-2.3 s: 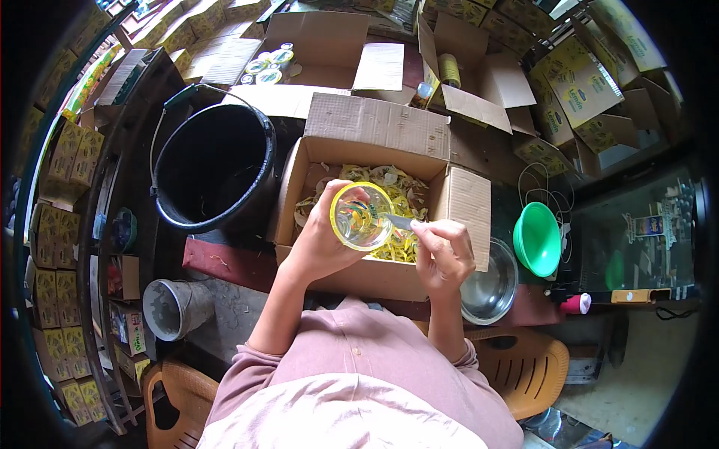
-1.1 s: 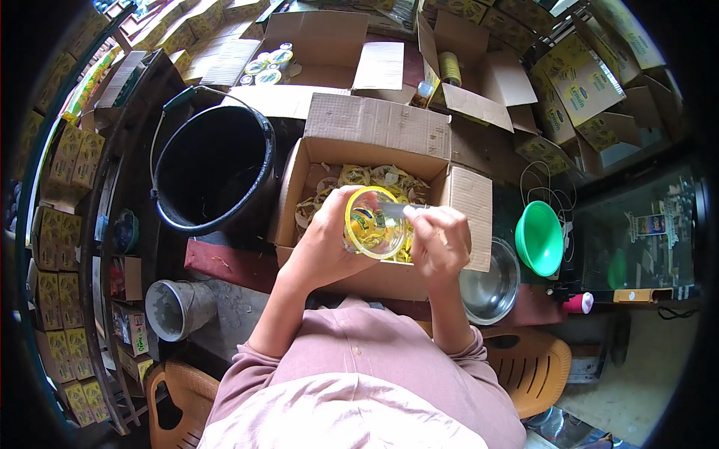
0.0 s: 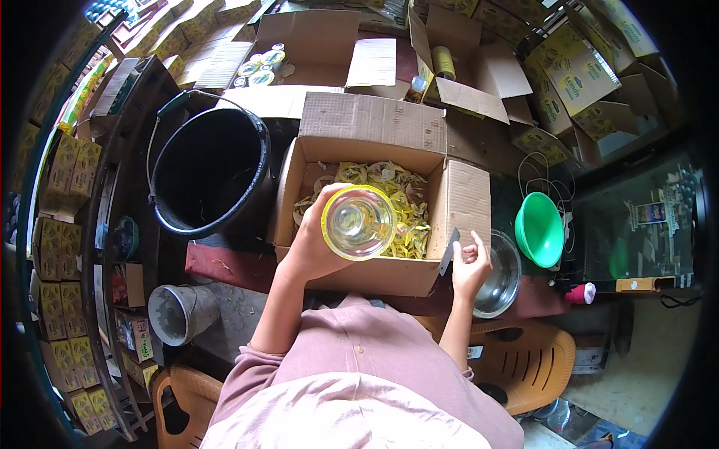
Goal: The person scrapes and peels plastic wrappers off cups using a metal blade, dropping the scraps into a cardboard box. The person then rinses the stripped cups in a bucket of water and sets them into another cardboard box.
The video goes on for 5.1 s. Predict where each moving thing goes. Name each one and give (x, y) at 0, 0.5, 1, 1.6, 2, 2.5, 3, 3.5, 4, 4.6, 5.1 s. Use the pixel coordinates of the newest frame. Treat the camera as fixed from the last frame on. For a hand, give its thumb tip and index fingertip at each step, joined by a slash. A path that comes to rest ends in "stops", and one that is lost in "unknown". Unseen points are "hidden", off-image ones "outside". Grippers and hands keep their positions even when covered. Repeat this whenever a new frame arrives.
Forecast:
clear plastic cup with yellow rim: (358, 222) (267, 170) (220, 173) (344, 62) (419, 76) (414, 86) stops
clear plastic lemon drink cup: (261, 79) (261, 79) (261, 79) (261, 79) (261, 79) (261, 79) (258, 77) (275, 77) (279, 70) (209, 224) (195, 174)
left hand: (376, 245)/(359, 190) (256, 171)/(248, 143) (203, 176)/(221, 158) (159, 189)/(167, 175) (188, 172)/(186, 165) (198, 174)/(191, 165) (195, 173)/(187, 162) (197, 172)/(190, 160) (205, 182)/(182, 161) (239, 244)/(231, 216) (214, 182)/(200, 166)
right hand: (457, 246)/(471, 234) (379, 226)/(388, 195) (212, 189)/(213, 142) (365, 59)/(381, 43) (423, 70)/(436, 59) (397, 61)/(407, 45) (248, 85)/(276, 71) (268, 85)/(284, 72) (281, 86)/(288, 52) (392, 216)/(398, 210) (458, 258)/(475, 259)

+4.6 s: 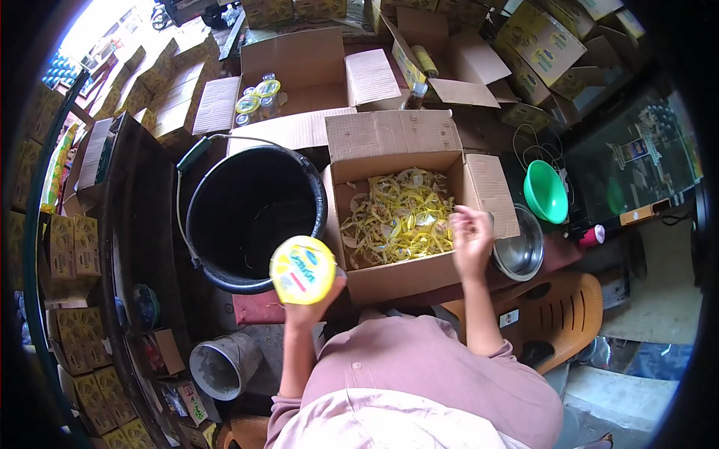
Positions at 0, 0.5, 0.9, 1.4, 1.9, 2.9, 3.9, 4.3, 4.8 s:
metal blade: (492, 228) (490, 232) (492, 235) (379, 172) (244, 216) (244, 224) (251, 228) stops
clear plastic lemon drink cup: (303, 271) (255, 223) (259, 223) (257, 225) (254, 225) (258, 225) (264, 230) stops
left hand: (339, 280)/(324, 256) (279, 227)/(255, 214) (287, 226)/(254, 214) (288, 225)/(245, 210) (288, 226)/(242, 209) (289, 227)/(245, 208) (294, 242)/(262, 211) (291, 247)/(266, 214) (293, 246)/(268, 214)
right hand: (458, 217)/(460, 211) (492, 236)/(504, 233) (494, 240)/(506, 233) (383, 192)/(384, 173) (287, 221)/(254, 210) (289, 228)/(263, 218) (294, 208)/(260, 224) (292, 214)/(259, 232) (293, 211)/(261, 230)

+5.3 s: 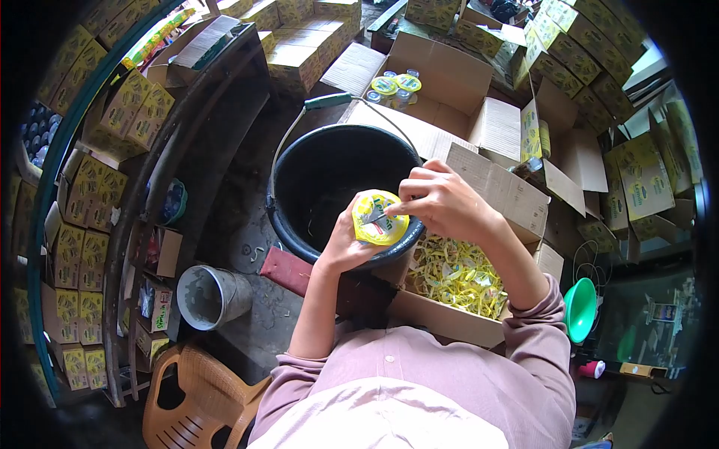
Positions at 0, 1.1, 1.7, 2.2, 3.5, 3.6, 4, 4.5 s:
metal blade: (380, 214) (452, 236) (447, 242) (454, 238) (461, 225) (462, 221) (419, 195) (396, 186)
clear plastic lemon drink cup: (380, 218) (328, 211) (330, 210) (335, 196) (350, 184) (364, 184) (370, 197) (373, 197)
left hand: (395, 242)/(385, 200) (344, 223)/(339, 197) (342, 217)/(341, 193) (343, 212)/(337, 171) (362, 197)/(353, 162) (374, 194)/(367, 161) (382, 216)/(362, 177) (377, 219)/(371, 182)
right hand: (417, 215)/(392, 214) (464, 251)/(462, 237) (458, 256)/(456, 242) (459, 254)/(463, 237) (462, 246)/(472, 226) (459, 244)/(468, 223) (443, 204)/(440, 194) (422, 194)/(416, 182)

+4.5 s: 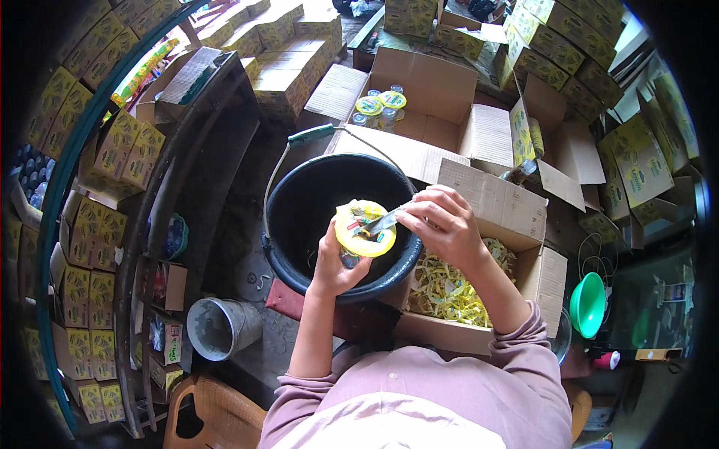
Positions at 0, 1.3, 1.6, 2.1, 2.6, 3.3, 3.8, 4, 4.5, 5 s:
metal blade: (384, 221) (388, 232) (385, 235) (390, 232) (399, 229) (397, 247) (392, 255) (399, 244) (406, 239) (402, 246)
clear plastic lemon drink cup: (363, 232) (368, 237) (367, 238) (369, 238) (373, 245) (379, 266) (379, 284) (381, 274) (389, 247) (383, 275)
left hand: (369, 254)/(360, 218) (383, 258)/(368, 226) (380, 259)/(377, 238) (383, 259)/(378, 230) (386, 270)/(383, 236) (389, 293)/(401, 254) (358, 303)/(411, 279) (376, 281)/(394, 238) (407, 268)/(393, 232) (397, 298)/(407, 265)
right hand: (412, 226)/(404, 216) (415, 229)/(398, 206) (411, 231)/(392, 207) (416, 228)/(395, 206) (423, 226)/(409, 201) (417, 244)/(398, 219) (408, 252)/(393, 226) (413, 238)/(405, 213) (426, 233)/(411, 207) (411, 247)/(399, 217)

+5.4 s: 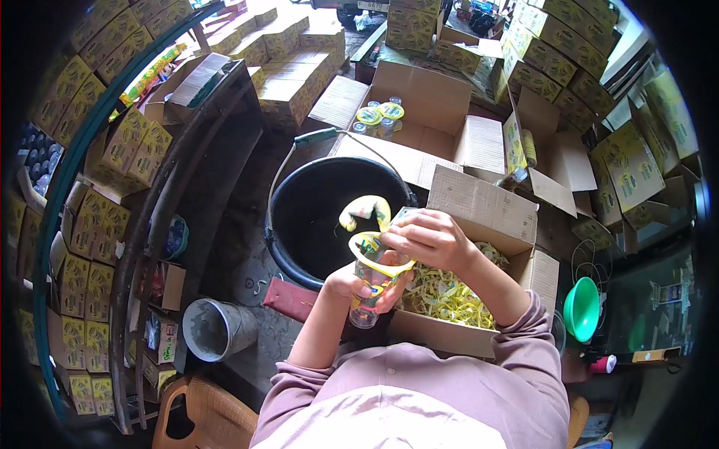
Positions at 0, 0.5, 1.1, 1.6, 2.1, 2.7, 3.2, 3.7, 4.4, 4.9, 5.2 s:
metal blade: (393, 229) (391, 219) (396, 230) (394, 239) (398, 239) (400, 245) (437, 205) (405, 285) (403, 298) stops
clear plastic lemon drink cup: (374, 275) (385, 236) (386, 252) (384, 265) (386, 272) (394, 285) (342, 231) (300, 219) (288, 219) (281, 219) (279, 220)
yellow plastic lid film: (365, 210) (398, 183) (383, 209) (395, 215) (380, 218) (359, 231) (346, 244) (335, 254) (335, 254) (331, 257) (331, 248)
left hand: (361, 294)/(407, 273) (399, 252)/(381, 214) (401, 278)/(405, 247) (388, 292)/(410, 263) (376, 290)/(415, 273) (365, 294)/(424, 296) (361, 251)/(351, 214) (310, 217)/(295, 200) (298, 214)/(279, 200) (297, 214)/(272, 203) (290, 215)/(271, 203)
right hand: (396, 247)/(384, 232) (409, 225)/(394, 207) (412, 227)/(398, 204) (409, 237)/(397, 220) (412, 240)/(392, 224) (406, 251)/(388, 233) (437, 225)/(444, 202) (402, 291)/(413, 273) (395, 244)/(397, 227) (338, 261)/(341, 261) (335, 246)/(337, 244)

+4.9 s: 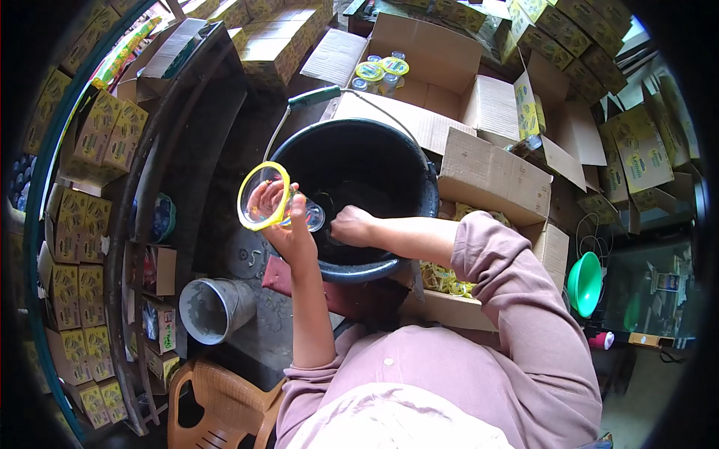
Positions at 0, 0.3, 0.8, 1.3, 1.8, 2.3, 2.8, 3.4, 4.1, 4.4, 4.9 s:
metal blade: (418, 280) (418, 280) (418, 280) (418, 280) (418, 280) (418, 280) (418, 280) (441, 254) (542, 255) (541, 243) (544, 266)
clear plastic lemon drink cup: (279, 202) (276, 203) (279, 200) (286, 195) (316, 204) (330, 205) (332, 199) (348, 202) (463, 251) (471, 240) (484, 251)
yellow plastic lid film: (335, 233) (336, 224) (337, 207) (369, 191) (377, 199) (498, 222) hidden hidden hidden hidden hidden
left hand: (299, 195)/(265, 183) (290, 197)/(263, 183) (294, 195)/(268, 179) (302, 193)/(276, 176) (324, 206)/(317, 171) (339, 201)/(331, 175) (346, 199)/(334, 173) (365, 215)/(350, 179) (495, 272)/(468, 211) (493, 288)/(447, 204) (511, 281)/(463, 223)
right hand: (343, 237)/(347, 237) (340, 221)/(342, 219) (351, 196)/(348, 193) (403, 208)/(402, 202) (417, 197)/(417, 197) (516, 232)/(512, 219) (487, 263)/(482, 236) (436, 264)/(437, 249) (519, 260)/(530, 252) (516, 249)/(529, 242) (516, 272)/(533, 270)

